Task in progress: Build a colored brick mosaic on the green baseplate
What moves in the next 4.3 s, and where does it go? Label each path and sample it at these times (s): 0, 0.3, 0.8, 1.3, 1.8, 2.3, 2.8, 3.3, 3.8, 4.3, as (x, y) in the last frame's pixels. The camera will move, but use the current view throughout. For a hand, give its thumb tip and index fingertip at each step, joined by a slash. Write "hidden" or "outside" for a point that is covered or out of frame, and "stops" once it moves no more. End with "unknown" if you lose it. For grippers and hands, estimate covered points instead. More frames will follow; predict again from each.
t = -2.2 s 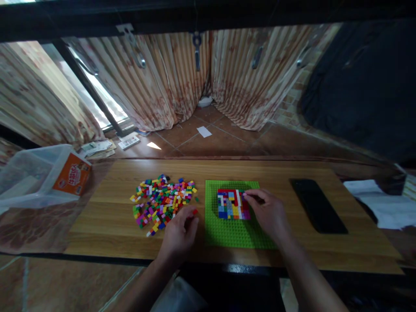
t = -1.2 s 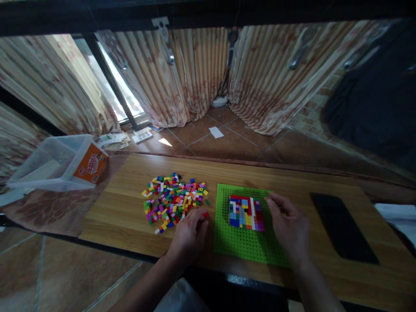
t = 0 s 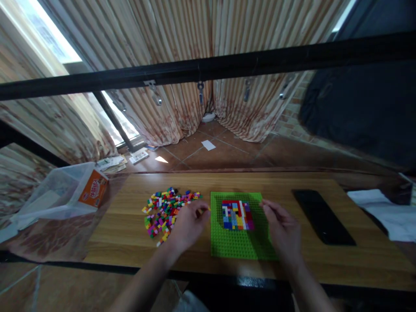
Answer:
long red brick: (197, 225) (196, 226) (196, 226) (196, 226) (196, 226) (196, 226) (196, 226) (196, 226) (192, 229) (261, 222)
small yellow brick: hidden hidden (263, 227) (252, 200) (248, 202) stops
left hand: (208, 212)/(211, 213) (238, 244)/(234, 240) (234, 234)/(233, 228) (222, 224)/(221, 211) (222, 226)/(223, 214) (225, 226)/(224, 216) (226, 228)/(224, 218) (187, 257)/(192, 249) (166, 256)/(171, 246) (186, 250)/(191, 247)
right hand: (264, 206)/(259, 202) (239, 256)/(233, 241) (261, 231)/(258, 224) (253, 203)/(249, 200) (249, 205)/(245, 202) (248, 205)/(243, 204) (256, 203)/(255, 198) (213, 239)/(210, 234) (196, 231)/(193, 234) (260, 228)/(263, 222)

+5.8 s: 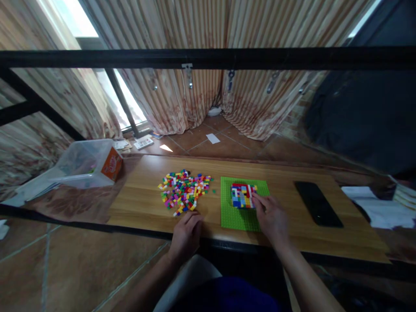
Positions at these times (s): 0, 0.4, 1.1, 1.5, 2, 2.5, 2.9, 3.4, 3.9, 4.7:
small yellow brick: hidden hidden hidden hidden (203, 212) (266, 219) (267, 196) hidden hidden (256, 190)
yellow square brick: hidden hidden hidden hidden hidden (198, 206) (207, 208) (216, 212) (217, 213) (224, 211)
left hand: (201, 222)/(206, 221) (177, 222)/(182, 217) (184, 216)/(186, 209) (183, 215)/(185, 208) (183, 214)/(186, 206) (197, 208)/(197, 204) (205, 210)/(204, 206) (215, 212)/(212, 210) (215, 211)/(213, 211) (223, 212)/(223, 209)
right hand: (257, 200)/(254, 195) (210, 217)/(205, 215) (201, 210)/(201, 210) (197, 208)/(196, 208) (205, 210)/(202, 207) (272, 222)/(269, 216) (268, 196)/(267, 194) (260, 189)/(254, 191) (256, 188)/(256, 184) (240, 209)/(236, 201)

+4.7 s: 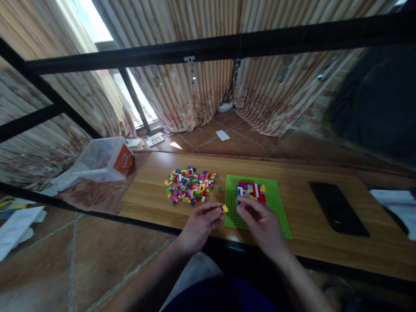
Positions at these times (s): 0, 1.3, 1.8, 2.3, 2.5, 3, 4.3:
yellow square brick: (225, 209) (271, 200) (263, 192) (264, 192) (262, 190) (261, 190) (264, 192)
left hand: (224, 209)/(224, 207) (216, 200)/(220, 201) (214, 199)/(218, 197) (214, 199)/(218, 198) (214, 200)/(218, 198) (214, 200)/(218, 199) (210, 201)/(215, 195)
right hand: (241, 207)/(239, 199) (274, 199)/(272, 198) (265, 191)/(263, 190) (268, 189)/(266, 187) (265, 188)/(264, 186) (263, 186)/(263, 185) (221, 209)/(218, 205)

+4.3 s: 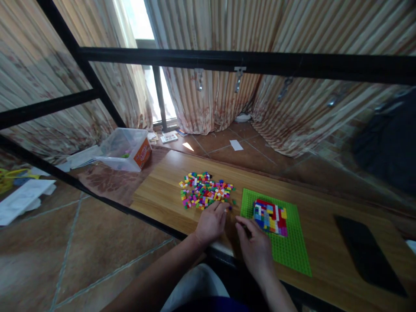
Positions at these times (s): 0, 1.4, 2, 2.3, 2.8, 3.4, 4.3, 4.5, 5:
left hand: (225, 212)/(231, 207) (227, 228)/(231, 217) (228, 221)/(229, 219) (228, 222)/(229, 220) (227, 222)/(230, 220) (227, 224)/(230, 222) (222, 221)/(226, 222) (222, 221)/(226, 223) (221, 218)/(227, 218)
right hand: (238, 224)/(234, 218) (300, 232)/(298, 232) (290, 221)/(281, 216) (286, 218)/(277, 213) (295, 214)/(291, 212) (285, 212)/(284, 211) (227, 203)/(223, 200) (225, 202)/(221, 201) (256, 217)/(254, 214)

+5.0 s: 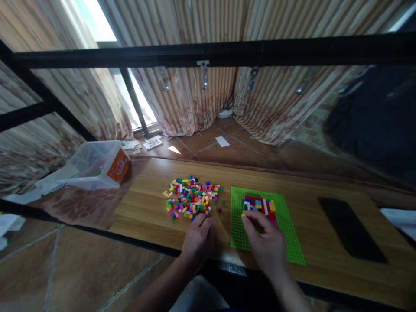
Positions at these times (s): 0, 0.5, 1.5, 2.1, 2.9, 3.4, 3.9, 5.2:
small purple brick: (220, 211) (220, 211) (220, 211) (220, 211) (241, 218) (258, 223) (273, 214) hidden
tiny yellow brick: (244, 215) (279, 211) (275, 212) hidden hidden hidden hidden hidden
right hand: (245, 218)/(243, 214) (283, 214)/(278, 212) (276, 212)/(276, 211) (275, 214)/(275, 212) (219, 212)/(216, 214) (263, 227)/(257, 221) (276, 213)/(273, 214) (272, 208)/(272, 207)

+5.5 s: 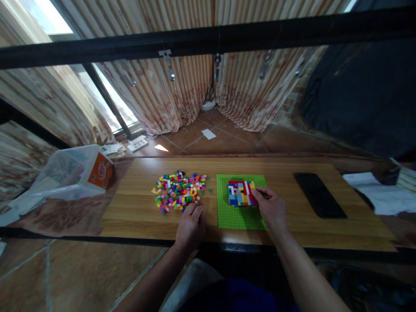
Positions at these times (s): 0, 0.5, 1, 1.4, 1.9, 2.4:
small green brick: (211, 191) (211, 191) (231, 195) (252, 200) (255, 195) (254, 195)
right hand: (252, 189)/(253, 189) (228, 192)/(225, 190) (212, 194)/(206, 195) (256, 201)/(251, 198) (257, 193)/(256, 190) (255, 193)/(256, 189)

